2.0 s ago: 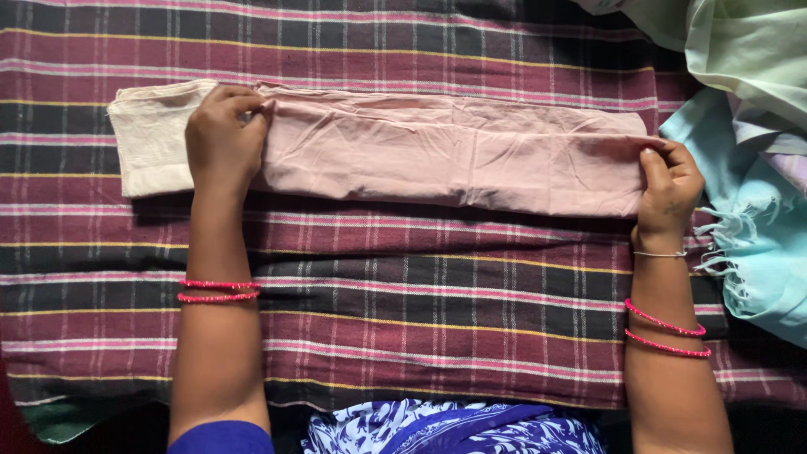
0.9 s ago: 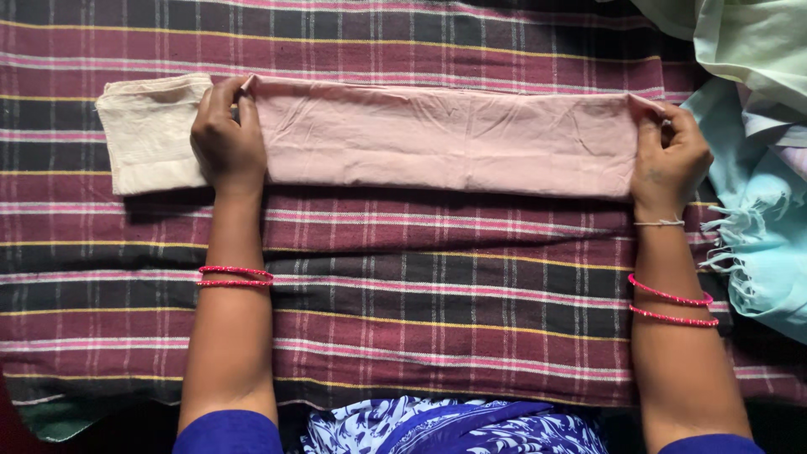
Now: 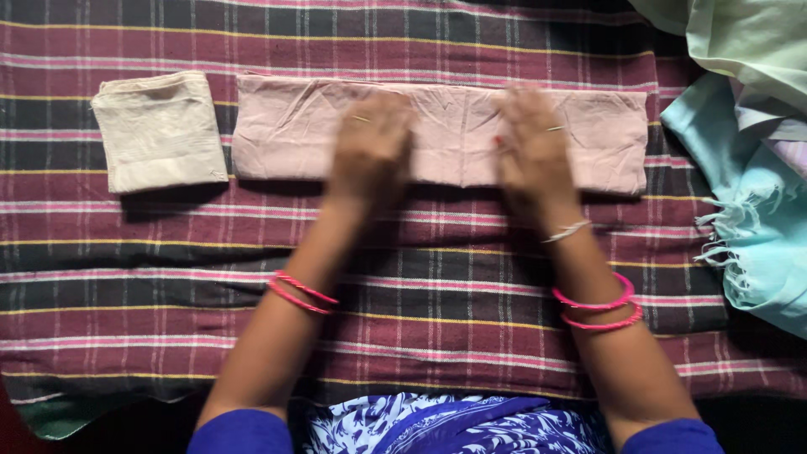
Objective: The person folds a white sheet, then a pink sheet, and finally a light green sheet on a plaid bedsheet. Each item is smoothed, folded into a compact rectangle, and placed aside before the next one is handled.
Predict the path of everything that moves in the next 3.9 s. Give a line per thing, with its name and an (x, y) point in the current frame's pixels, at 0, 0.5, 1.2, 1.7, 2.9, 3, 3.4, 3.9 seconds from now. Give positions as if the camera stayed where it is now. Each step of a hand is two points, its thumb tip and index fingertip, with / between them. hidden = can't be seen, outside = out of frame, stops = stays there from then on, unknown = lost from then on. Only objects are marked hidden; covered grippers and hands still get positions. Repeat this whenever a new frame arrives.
pink cloth: (441, 134) (443, 135) (445, 142) (444, 141) (550, 161) (556, 162) (548, 160) (450, 150)
left hand: (404, 131)/(406, 110) (438, 151)/(412, 93) (326, 134)/(279, 87) (324, 133)/(278, 89) (510, 211)/(518, 144) (517, 213)/(521, 142) (531, 215)/(522, 144) (432, 159)/(423, 122)
right hand: (500, 137)/(499, 101) (478, 159)/(502, 99) (612, 140)/(651, 104) (612, 163)/(637, 170) (782, 169)/(777, 145) (785, 170)/(778, 140) (709, 150)/(698, 120) (450, 208)/(449, 176)

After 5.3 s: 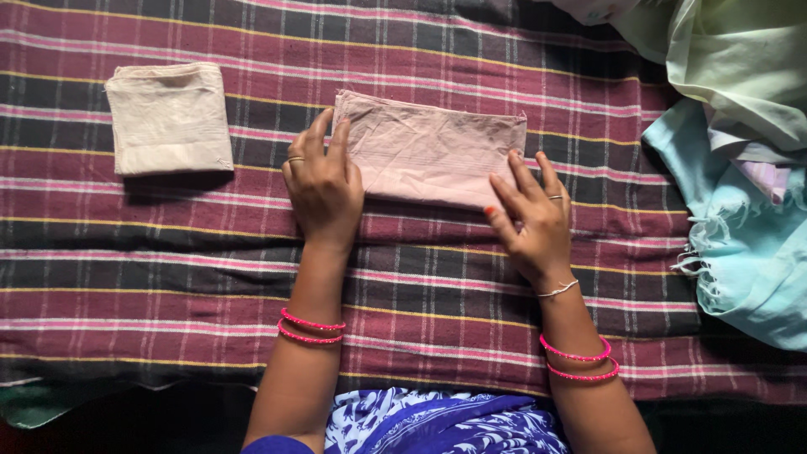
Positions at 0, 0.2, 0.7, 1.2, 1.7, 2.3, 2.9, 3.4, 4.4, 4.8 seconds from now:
pink cloth: (431, 154) (428, 154) (430, 150) (430, 152) (440, 152) (481, 164) (437, 164) (433, 171) (424, 159) (428, 164)
left hand: (346, 158)/(345, 122) (397, 166)/(407, 136) (464, 194)/(450, 137) (398, 161)/(411, 126) (422, 171)/(432, 125) (475, 204)/(463, 123) (414, 147)/(402, 115) (408, 159)/(390, 119) (400, 157)/(391, 117) (364, 145)/(359, 111)
right hand: (494, 209)/(491, 179) (495, 206)/(485, 183) (503, 193)/(505, 142) (502, 175)/(524, 150) (506, 188)/(516, 165) (570, 183)/(551, 148) (440, 204)/(444, 149) (442, 189)/(440, 153) (406, 232)/(417, 171) (405, 232)/(405, 170)

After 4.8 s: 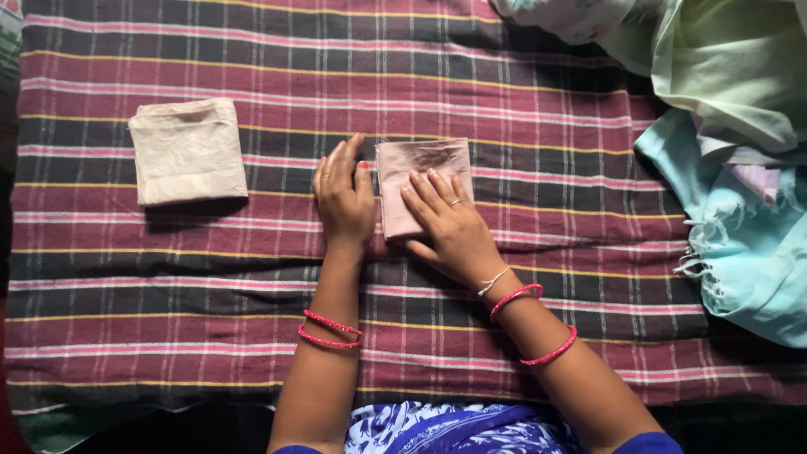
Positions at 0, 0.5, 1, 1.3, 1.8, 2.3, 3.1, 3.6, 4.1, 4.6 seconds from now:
pink cloth: (425, 180) (427, 176) (463, 169) (470, 168) (478, 162) (476, 169) (180, 154) (187, 154) (123, 279) (128, 273)
folded off-white cloth: (188, 153) (188, 153) (188, 153) (188, 153) (188, 153) (188, 153) (158, 122) (144, 109) (112, 223) hidden
left hand: (364, 165)/(358, 134) (362, 162)/(358, 141) (347, 154)/(353, 141) (370, 159)/(369, 140) (486, 200)/(476, 157) (456, 166)/(431, 139) (145, 149)/(111, 121) (191, 164)/(135, 156) (88, 264)/(77, 258) (154, 220)/(99, 206)
right hand: (406, 246)/(403, 187) (415, 235)/(397, 190) (518, 151)/(487, 140) (526, 170)/(544, 137) (485, 203)/(493, 164) (480, 209)/(513, 154) (492, 196)/(512, 164) (493, 194)/(510, 164) (494, 190)/(509, 162) (491, 190)/(503, 164)

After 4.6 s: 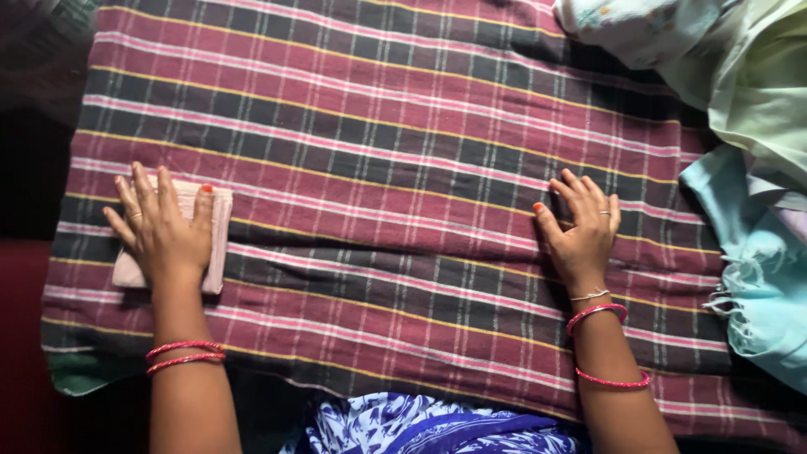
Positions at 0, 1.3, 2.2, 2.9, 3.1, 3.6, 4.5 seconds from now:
light green fringed cloth: (762, 95) outside (679, 130) (490, 118) (473, 117) (440, 142) (423, 126)
white floral cloth: (637, 29) (637, 29) (637, 29) hidden hidden hidden outside
left hand: (208, 189)/(159, 168) (421, 169)/(415, 154) (317, 151)/(312, 138) (304, 120)/(288, 103) (416, 92)/(386, 49) (372, 73)/(370, 30) (300, 88)/(273, 83)
right hand: (536, 208)/(552, 185) (593, 146)/(591, 135) (509, 239)/(516, 218) (559, 178)/(580, 136) (523, 185)/(530, 172) (495, 188)/(487, 184) (635, 18)/outside

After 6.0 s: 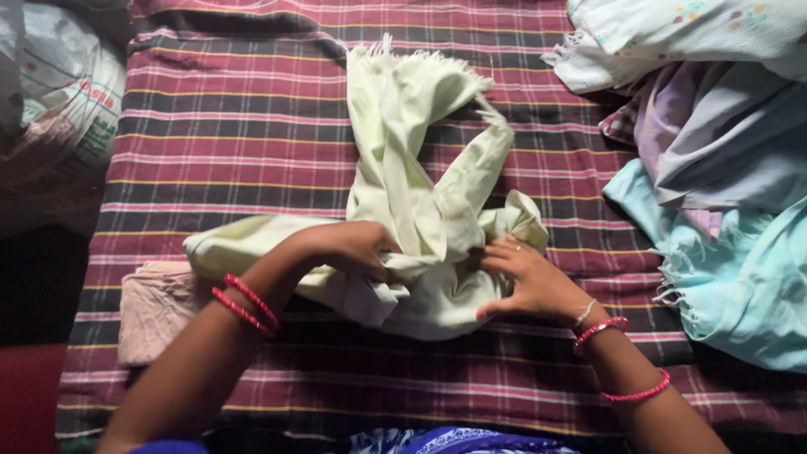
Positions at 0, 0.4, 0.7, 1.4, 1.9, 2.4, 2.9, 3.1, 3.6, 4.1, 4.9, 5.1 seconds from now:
light green fringed cloth: (410, 227) (407, 198) (432, 135) (466, 121) (477, 97) (467, 105) (458, 133) (458, 135) (457, 143) (458, 161) stops
left hand: (381, 280)/(394, 264) outside unknown
right hand: (483, 315)/(481, 263) (532, 197)/(528, 195) (542, 161)/(552, 136) (659, 102)/(661, 89) (598, 116)/(606, 113) (619, 151)/(617, 139) (638, 152)/(644, 134) (604, 160)/(604, 149) (625, 190)/(631, 171) (684, 221)/(661, 189) (689, 218)/(644, 182) (678, 224)/(642, 192)

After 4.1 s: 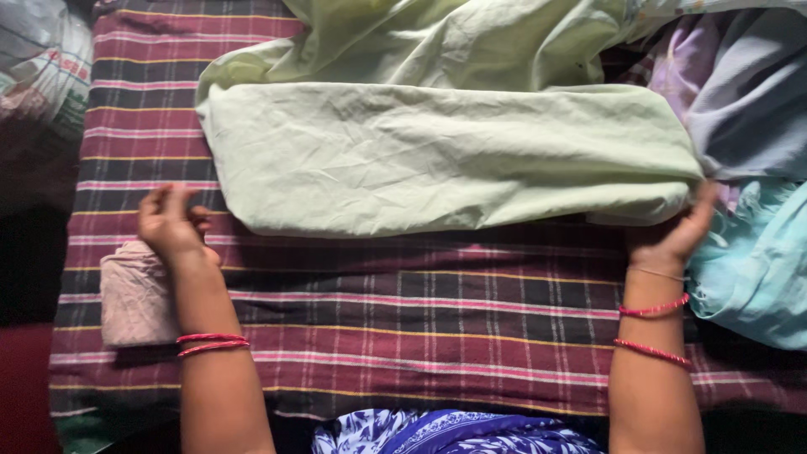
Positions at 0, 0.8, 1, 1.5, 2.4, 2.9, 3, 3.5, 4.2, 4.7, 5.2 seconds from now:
light green fringed cloth: (448, 126) (450, 127) (445, 127) (457, 137) (452, 127) (452, 147) (446, 147) (437, 127) (438, 138) stops
left hand: (179, 192)/(173, 191) (244, 191)/(258, 163) (219, 190)/(235, 173) (173, 203)/(180, 182) (257, 187)/(243, 185) (165, 212)/(151, 209) (159, 208)/(145, 201) (406, 200)/(406, 167) (448, 231)/(443, 217) (453, 248)/(459, 235) (454, 254)/(469, 224)
right hand: (699, 189)/(676, 152) (706, 192)/(657, 148) (693, 197)/(654, 158) (743, 218)/(703, 185) (700, 229)/(688, 212) (760, 247)/(732, 220) (760, 240)/(731, 214) (514, 207)/(511, 196) (463, 235)/(464, 216) (474, 222)/(468, 213) (472, 233)/(463, 213)

